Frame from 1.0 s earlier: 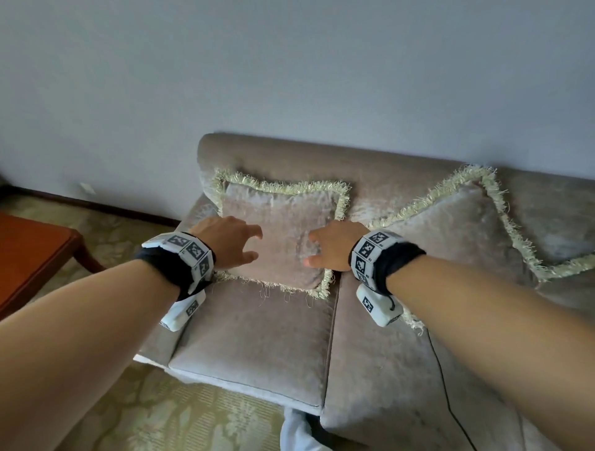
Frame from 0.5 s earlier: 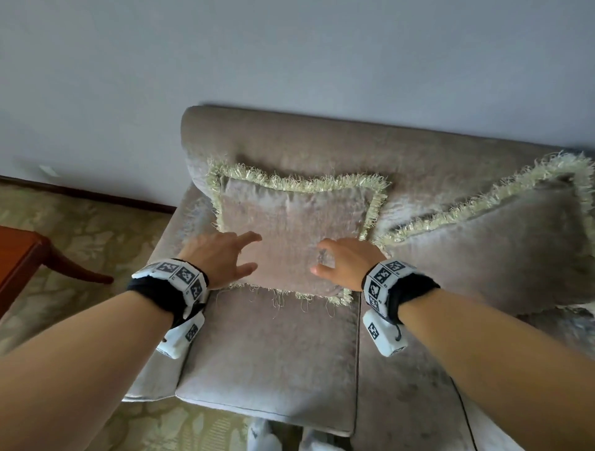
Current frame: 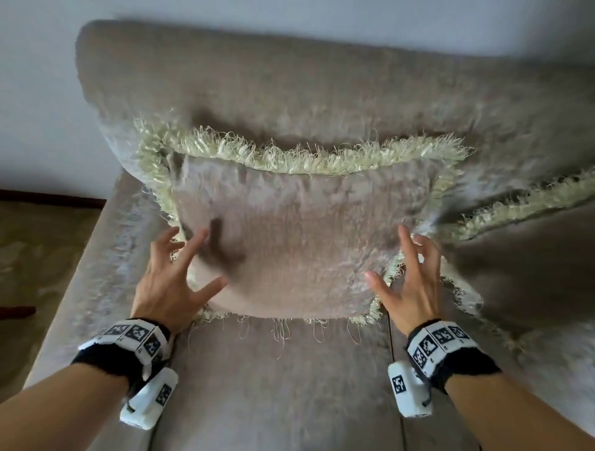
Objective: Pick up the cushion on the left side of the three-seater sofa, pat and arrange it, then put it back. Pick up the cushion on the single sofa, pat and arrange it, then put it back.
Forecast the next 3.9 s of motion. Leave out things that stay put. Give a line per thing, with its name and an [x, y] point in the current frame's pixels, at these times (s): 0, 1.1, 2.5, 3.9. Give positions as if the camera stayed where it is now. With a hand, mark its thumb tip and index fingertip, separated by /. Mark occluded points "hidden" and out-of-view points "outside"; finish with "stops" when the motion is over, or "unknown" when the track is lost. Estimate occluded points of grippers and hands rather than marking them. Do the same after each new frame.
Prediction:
beige velvet fringed cushion: [297, 232] [302, 217] outside hidden
left hand: [226, 287]/[207, 231] [255, 301]/[204, 262] unknown
right hand: [368, 271]/[402, 223] [353, 238]/[381, 165] unknown

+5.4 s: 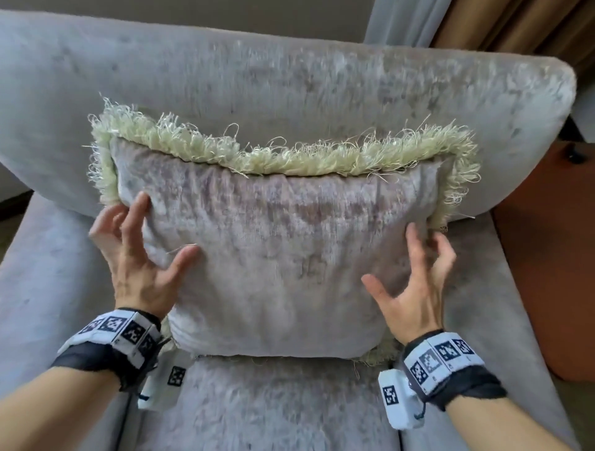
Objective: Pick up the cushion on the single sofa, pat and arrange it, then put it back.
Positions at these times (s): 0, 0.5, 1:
beige velvet fringed cushion: [281, 246] [283, 238] [271, 226]
left hand: [197, 245]/[146, 197] [213, 306]/[161, 246] [212, 310]/[148, 275]
right hand: [368, 273]/[410, 219] [349, 296]/[393, 247] [340, 274]/[383, 202]

